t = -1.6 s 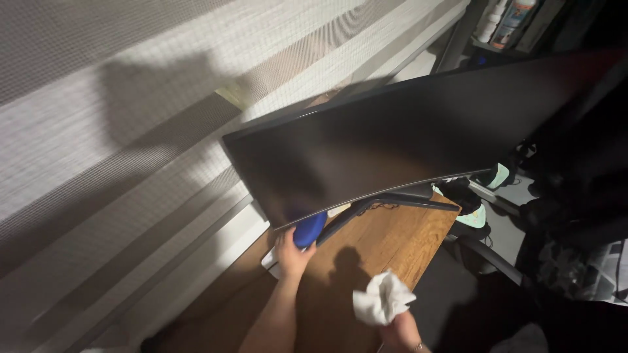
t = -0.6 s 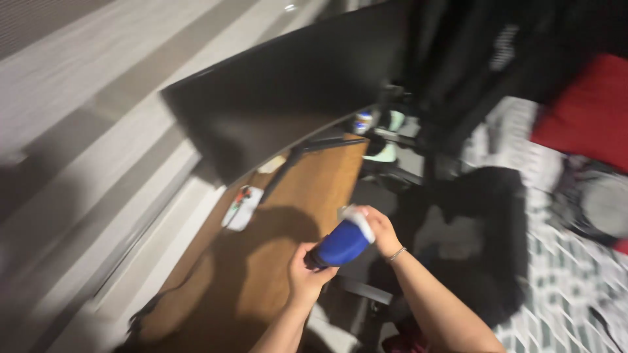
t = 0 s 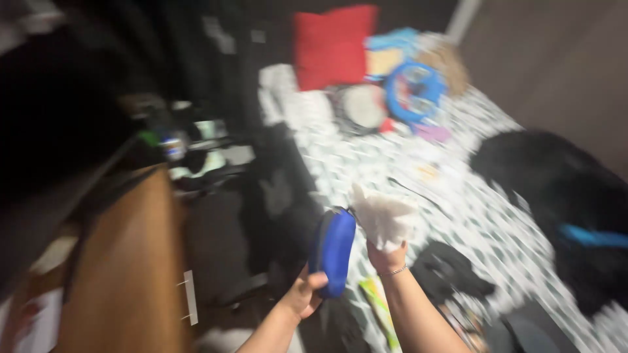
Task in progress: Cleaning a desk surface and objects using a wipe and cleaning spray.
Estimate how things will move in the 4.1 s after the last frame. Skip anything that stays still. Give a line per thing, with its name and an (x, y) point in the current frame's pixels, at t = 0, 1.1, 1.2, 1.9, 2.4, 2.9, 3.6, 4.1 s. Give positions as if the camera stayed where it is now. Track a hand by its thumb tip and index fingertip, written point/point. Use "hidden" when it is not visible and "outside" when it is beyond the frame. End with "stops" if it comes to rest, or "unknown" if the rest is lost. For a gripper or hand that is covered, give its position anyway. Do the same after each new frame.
white wipe: (385, 218) (478, 304) (443, 322) outside (429, 311) (280, 280) (194, 230) (186, 189)
blue zippered glasses case: (333, 251) (447, 303) (441, 294) (389, 254) (405, 248) stops
left hand: (324, 280)/(327, 245) (463, 317)/(454, 279) (461, 315)/(451, 278) (394, 268)/(381, 248) (397, 286)/(399, 276) (259, 285)/(258, 273) (138, 276)/(133, 275) (139, 205)/(123, 197)
right hand: (376, 211)/(364, 200) (470, 306)/(462, 291) (457, 318)/(439, 300) outside (459, 315)/(433, 300) (305, 257)/(285, 268) (200, 223)/(193, 226) (190, 182)/(185, 189)

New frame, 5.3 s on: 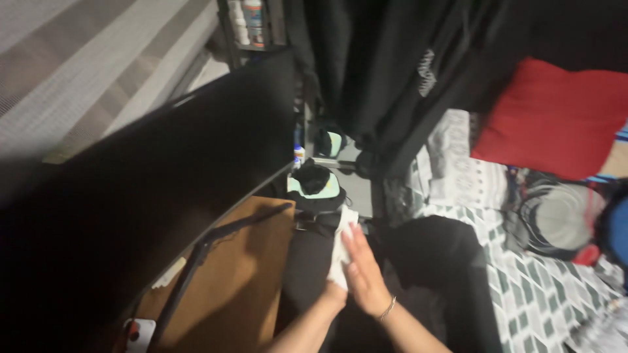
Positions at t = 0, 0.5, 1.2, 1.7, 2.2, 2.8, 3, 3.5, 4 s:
white wipe: (342, 245) (405, 328) outside outside outside outside outside outside outside
black glasses case: hidden (384, 272) outside outside outside outside outside outside hidden
left hand: (344, 252)/(349, 240) (363, 272)/(395, 278) outside outside outside outside outside outside outside
right hand: (362, 267)/(347, 240) outside/(402, 316) outside outside outside outside outside outside outside

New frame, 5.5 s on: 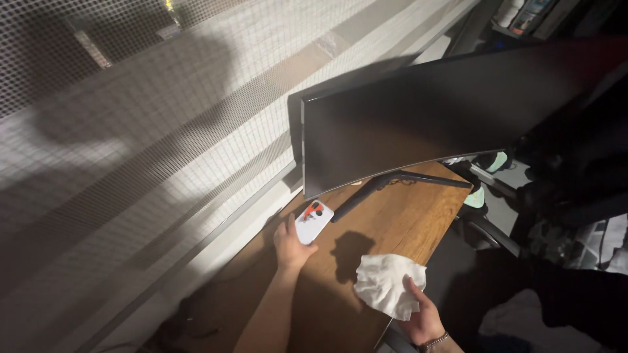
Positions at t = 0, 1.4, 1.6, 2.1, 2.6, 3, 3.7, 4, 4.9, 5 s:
white wipe: (390, 284) outside outside outside outside outside outside outside outside outside
white phone with orange design: (312, 222) hidden hidden outside outside outside outside outside outside outside
left hand: (314, 242)/(292, 213) outside outside outside outside outside outside outside outside outside
right hand: (410, 279)/(393, 275) outside outside outside outside outside outside outside outside outside

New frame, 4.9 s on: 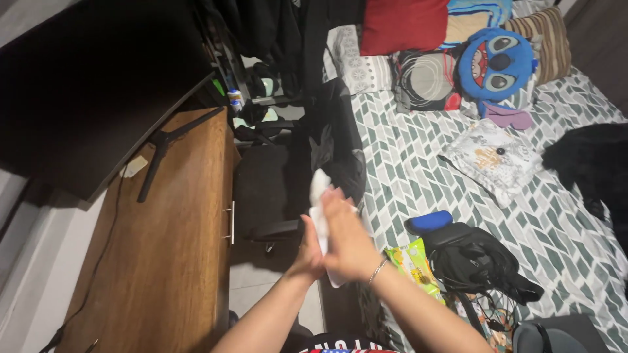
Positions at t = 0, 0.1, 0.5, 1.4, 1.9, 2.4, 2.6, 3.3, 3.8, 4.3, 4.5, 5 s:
white wipe: (322, 196) (328, 216) (371, 229) outside outside (466, 333) (462, 308) (456, 322) outside outside (472, 307) (311, 217)
white phone with orange design: (325, 241) (333, 238) (362, 226) (492, 336) outside outside outside outside outside outside stops
left hand: (301, 214)/(334, 198) (296, 209)/(333, 200) (330, 204)/(365, 200) (462, 282)/(462, 292) (445, 310)/(445, 318) (451, 303)/(449, 307) (457, 300)/(456, 296) (452, 313)/(448, 308) outside (498, 350)/(496, 343) (466, 307)/(471, 294) (293, 219)/(292, 216)
right hand: (311, 264)/(324, 200) (309, 296)/(318, 225) (342, 294)/(367, 233) (480, 351)/(462, 337) outside (496, 344)/(476, 328) (502, 312)/(469, 293) outside outside outside (498, 321)/(484, 309) (329, 204)/(327, 210)

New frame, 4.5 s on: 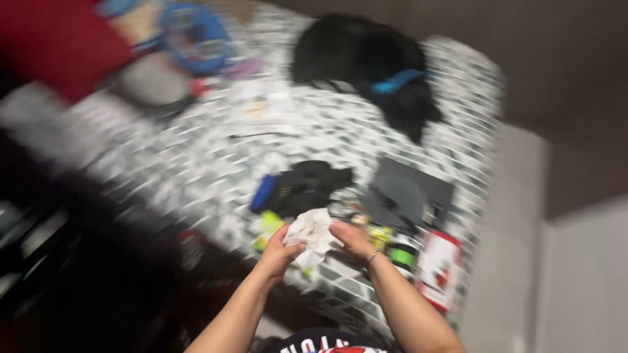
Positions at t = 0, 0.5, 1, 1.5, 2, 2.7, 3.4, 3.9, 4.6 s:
white wipe: (312, 235) (130, 322) outside outside outside outside (82, 332) (267, 246) (324, 242)
thin dark cord bracelet: hidden hidden hidden outside outside hidden hidden (243, 271) (305, 262)
left hand: (303, 244)/(302, 229) (110, 348)/(109, 344) outside outside outside outside outside (254, 273)/(251, 270) (296, 267)/(294, 263)
right hand: (332, 225)/(323, 224) (132, 292)/(141, 296) outside outside outside outside (83, 317)/(70, 337) (286, 220)/(253, 221) (328, 243)/(323, 240)

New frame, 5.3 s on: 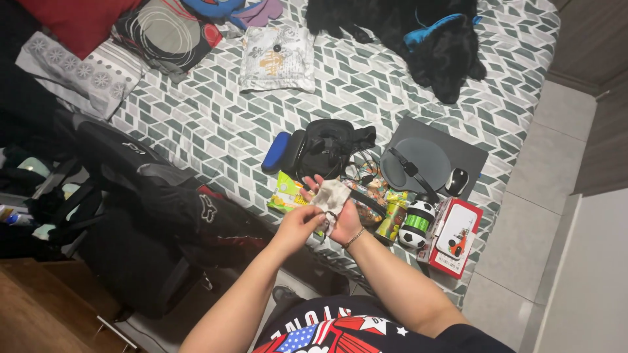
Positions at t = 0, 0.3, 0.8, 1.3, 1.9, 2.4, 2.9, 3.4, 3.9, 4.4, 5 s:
white wipe: (330, 200) (305, 221) (322, 236) (399, 200) (407, 183) (243, 233) (106, 338) (30, 339) (24, 326) (34, 340) outside
thin dark cord bracelet: (329, 217) (318, 220) (303, 224) hidden hidden hidden hidden hidden hidden hidden hidden
left hand: (322, 218)/(321, 215) (300, 218)/(301, 212) (293, 222)/(290, 218) (349, 209)/(347, 188) (340, 213)/(339, 201) (241, 236)/(223, 219) (100, 338)/(101, 339) outside outside outside outside
right hand: (339, 183)/(315, 176) (302, 209)/(293, 210) (317, 233)/(316, 239) (393, 203)/(394, 201) (402, 180)/(406, 174) (248, 195)/(216, 221) (91, 320)/(95, 335) (21, 329)/(27, 333) (20, 315)/(22, 319) (44, 323)/(43, 315) outside

